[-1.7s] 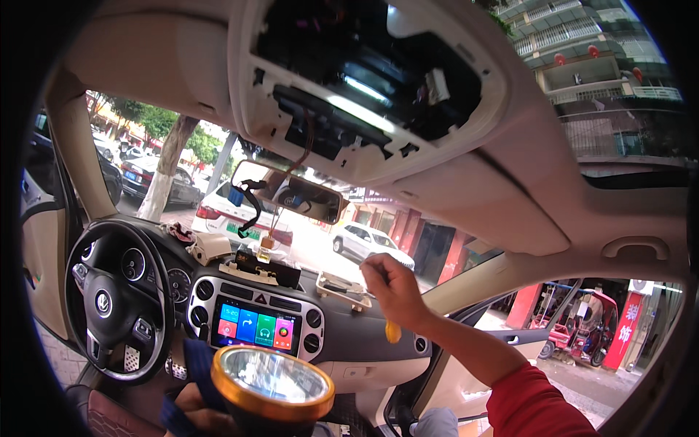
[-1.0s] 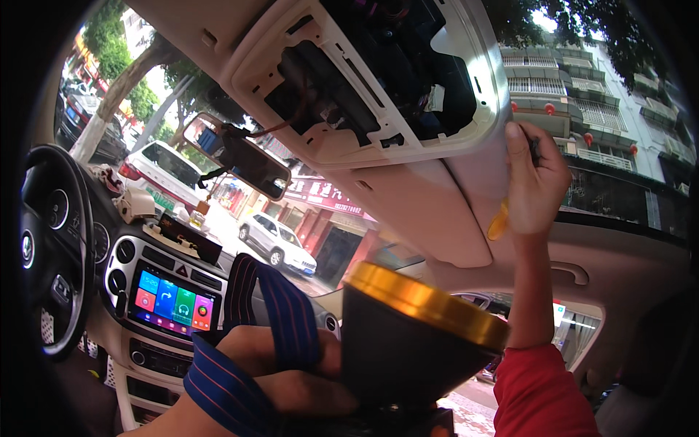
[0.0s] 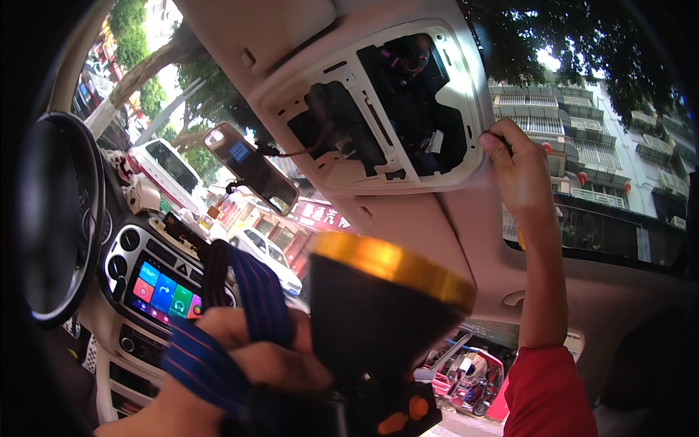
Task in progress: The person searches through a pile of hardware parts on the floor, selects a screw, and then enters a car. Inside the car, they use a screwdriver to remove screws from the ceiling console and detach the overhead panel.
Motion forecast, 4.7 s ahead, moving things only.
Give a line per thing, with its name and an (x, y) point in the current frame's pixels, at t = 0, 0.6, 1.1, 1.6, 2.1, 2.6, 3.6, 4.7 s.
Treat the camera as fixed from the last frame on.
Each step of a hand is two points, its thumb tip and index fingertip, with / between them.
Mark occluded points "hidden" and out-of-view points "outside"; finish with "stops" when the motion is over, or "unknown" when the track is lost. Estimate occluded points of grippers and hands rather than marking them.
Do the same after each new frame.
black headlamp with gold rim and blue strap: (380, 322) (188, 366) hidden hidden hidden hidden hidden hidden
yellow-handled screwdriver: (521, 235) (351, 266) (280, 360) (261, 392) (253, 418) (246, 395) (252, 352) (265, 326)
left hand: (297, 362)/(305, 347) (155, 398)/(165, 377) unknown
right hand: (483, 134)/(491, 141) (361, 235)/(353, 239) (237, 305)/(228, 313) (230, 343)/(220, 353) (234, 335)/(223, 343) (269, 332)/(256, 335) (277, 313)/(264, 321) (284, 297)/(264, 304)

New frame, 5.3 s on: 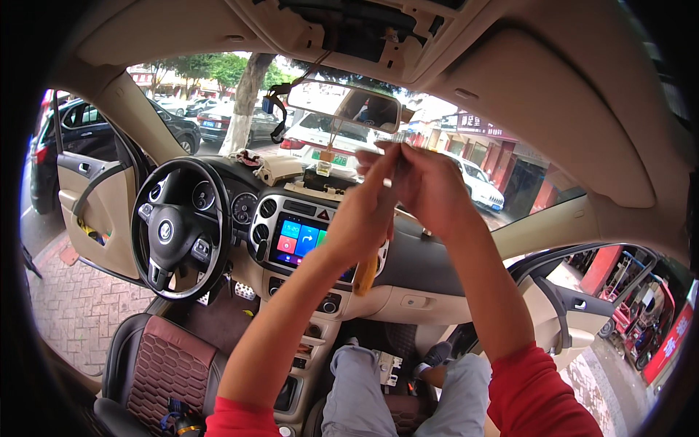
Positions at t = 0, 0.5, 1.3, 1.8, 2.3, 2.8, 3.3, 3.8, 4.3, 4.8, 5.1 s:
yellow-handled screwdriver: (370, 253) (374, 163) (381, 151) (370, 138) (370, 145) (368, 146) (356, 141) (373, 153) (375, 144) (386, 145) (385, 187)
left hand: (394, 194)/(391, 150) (396, 88)/(394, 63) (400, 85)/(388, 58) (394, 56)/(399, 60) (397, 56)/(404, 65) (394, 55)/(401, 63) (392, 55)/(399, 67) (387, 58)/(397, 63) (392, 57)/(399, 66) (395, 60)/(407, 74) (401, 57)/(405, 64)
right hand: (409, 142)/(377, 145) (406, 148)/(388, 142) (373, 167)/(365, 145) (372, 162)/(358, 139) (376, 150)/(349, 140) (366, 143)/(348, 147) (354, 140)/(336, 154) (371, 146)/(357, 164) (372, 144)/(356, 157) (385, 153)/(366, 159) (384, 194)/(368, 193)

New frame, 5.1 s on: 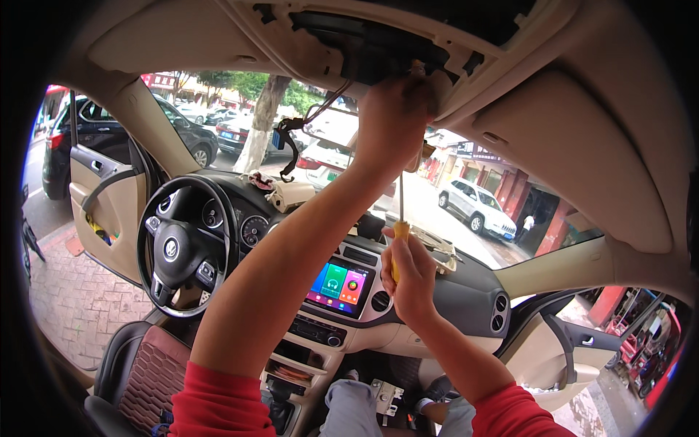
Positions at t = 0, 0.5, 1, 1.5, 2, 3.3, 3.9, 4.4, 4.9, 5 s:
black headlamp with gold rim and blue strap: (164, 423) (164, 423) (164, 423) (164, 423) (164, 423) (164, 423) (164, 423) (164, 423) (217, 419) (239, 415)
yellow-handled screwdriver: (401, 229) (405, 265) (446, 261) (439, 279) (464, 259) (474, 210) (477, 212) (273, 420) (185, 409) (190, 403)
left hand: (425, 90)/(430, 98) (420, 91)/(427, 93) (387, 85)/(392, 95) (408, 82)/(419, 69) (408, 104)/(415, 80) (415, 101)/(426, 88) (423, 99)/(423, 82) unknown
right hand: (400, 238)/(383, 234) (403, 274)/(392, 273) (432, 274)/(432, 271) (432, 290)/(437, 286) (446, 271)/(446, 264) (466, 227)/(464, 219) (465, 226)/(462, 219) (279, 425)/(276, 420) (168, 434)/(171, 418) (168, 430)/(164, 412)

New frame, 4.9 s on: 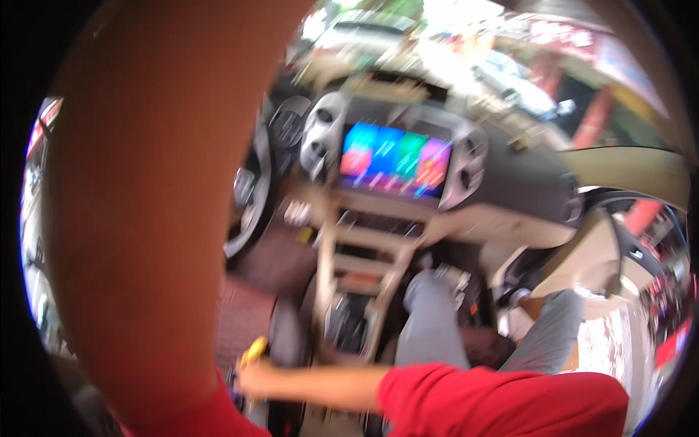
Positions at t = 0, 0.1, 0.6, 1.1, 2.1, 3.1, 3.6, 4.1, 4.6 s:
black headlamp with gold rim and blue strap: (347, 412) (401, 410) hidden hidden hidden hidden hidden hidden hidden

